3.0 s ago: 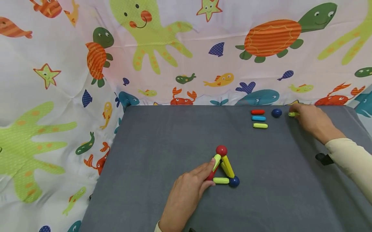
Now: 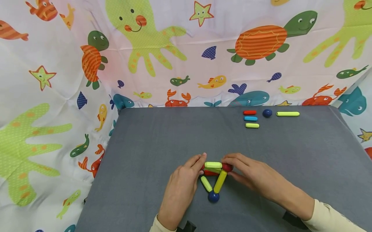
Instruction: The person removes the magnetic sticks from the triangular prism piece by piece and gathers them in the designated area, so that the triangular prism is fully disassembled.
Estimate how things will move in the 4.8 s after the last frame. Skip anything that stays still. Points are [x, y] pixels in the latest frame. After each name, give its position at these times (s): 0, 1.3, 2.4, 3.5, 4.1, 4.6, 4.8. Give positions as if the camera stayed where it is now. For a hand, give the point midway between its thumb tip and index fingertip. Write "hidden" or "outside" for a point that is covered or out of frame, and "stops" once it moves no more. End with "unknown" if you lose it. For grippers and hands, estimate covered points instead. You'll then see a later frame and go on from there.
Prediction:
red magnetic ball: [227, 167] [227, 167] [235, 167] [261, 136] [270, 124] stops
right hand: [225, 170] [225, 169] [231, 168] [257, 139] [266, 127] [267, 123] [266, 122]

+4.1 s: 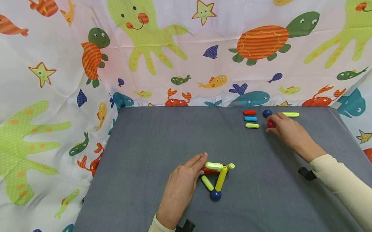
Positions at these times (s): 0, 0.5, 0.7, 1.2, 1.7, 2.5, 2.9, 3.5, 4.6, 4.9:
short lime magnetic stick: [230, 167] [230, 167] [230, 167] [230, 167] [230, 167] [232, 167] [234, 166] [234, 168] [237, 167] [243, 158]
right hand: [267, 127] [267, 123] [267, 122] [268, 124] [241, 157] [228, 169] [233, 167] [230, 170] [232, 168] [238, 160]

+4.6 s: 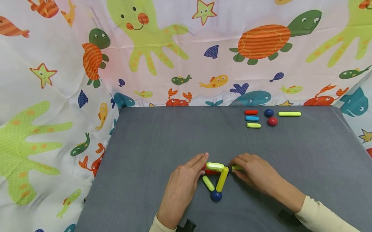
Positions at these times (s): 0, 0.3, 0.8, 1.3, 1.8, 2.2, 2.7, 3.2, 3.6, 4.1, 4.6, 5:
short lime magnetic stick: [238, 168] [244, 159] [252, 149] [256, 138] [254, 133] stops
right hand: [233, 168] [239, 161] [252, 150] [255, 140] [252, 135] [252, 135] [234, 146] [214, 165] [208, 168] [208, 168] [208, 167] [211, 164]

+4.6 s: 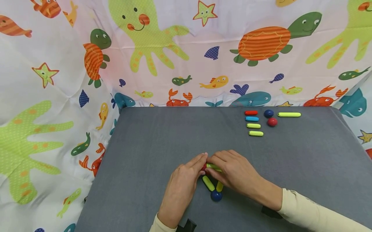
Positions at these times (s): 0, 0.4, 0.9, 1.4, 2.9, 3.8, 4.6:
short lime magnetic stick: [214, 167] [216, 164] [241, 151] [255, 146] [257, 142] stops
right hand: [208, 167] [211, 164] [233, 154] [251, 148] [255, 144] [238, 157] [222, 177]

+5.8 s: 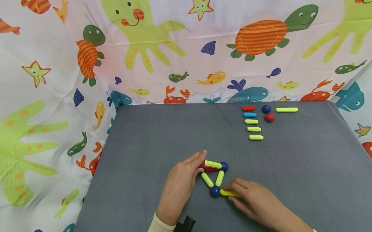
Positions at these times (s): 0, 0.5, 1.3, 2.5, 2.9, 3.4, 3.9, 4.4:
long yellow magnetic stick: [232, 193] [228, 196] [226, 195] [268, 153] [281, 135] [287, 122] [287, 118] [286, 117]
right hand: [226, 196] [221, 196] [220, 196] [261, 155] [276, 138] [283, 124] [283, 120] [282, 119]

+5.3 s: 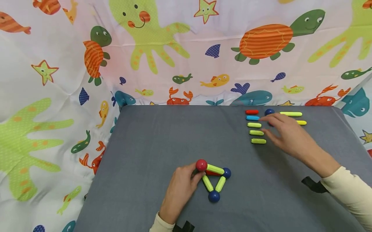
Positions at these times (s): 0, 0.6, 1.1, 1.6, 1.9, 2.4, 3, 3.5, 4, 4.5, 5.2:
red magnetic ball: [201, 165] [201, 165] [202, 168] [202, 168] [202, 168] [203, 168] [203, 168] [201, 167] [202, 167] [206, 162] [210, 158]
right hand: [261, 128] [209, 164] [199, 169] [200, 169] [201, 168] [201, 168] [200, 168] [200, 168] [200, 167] [205, 163] [208, 161]

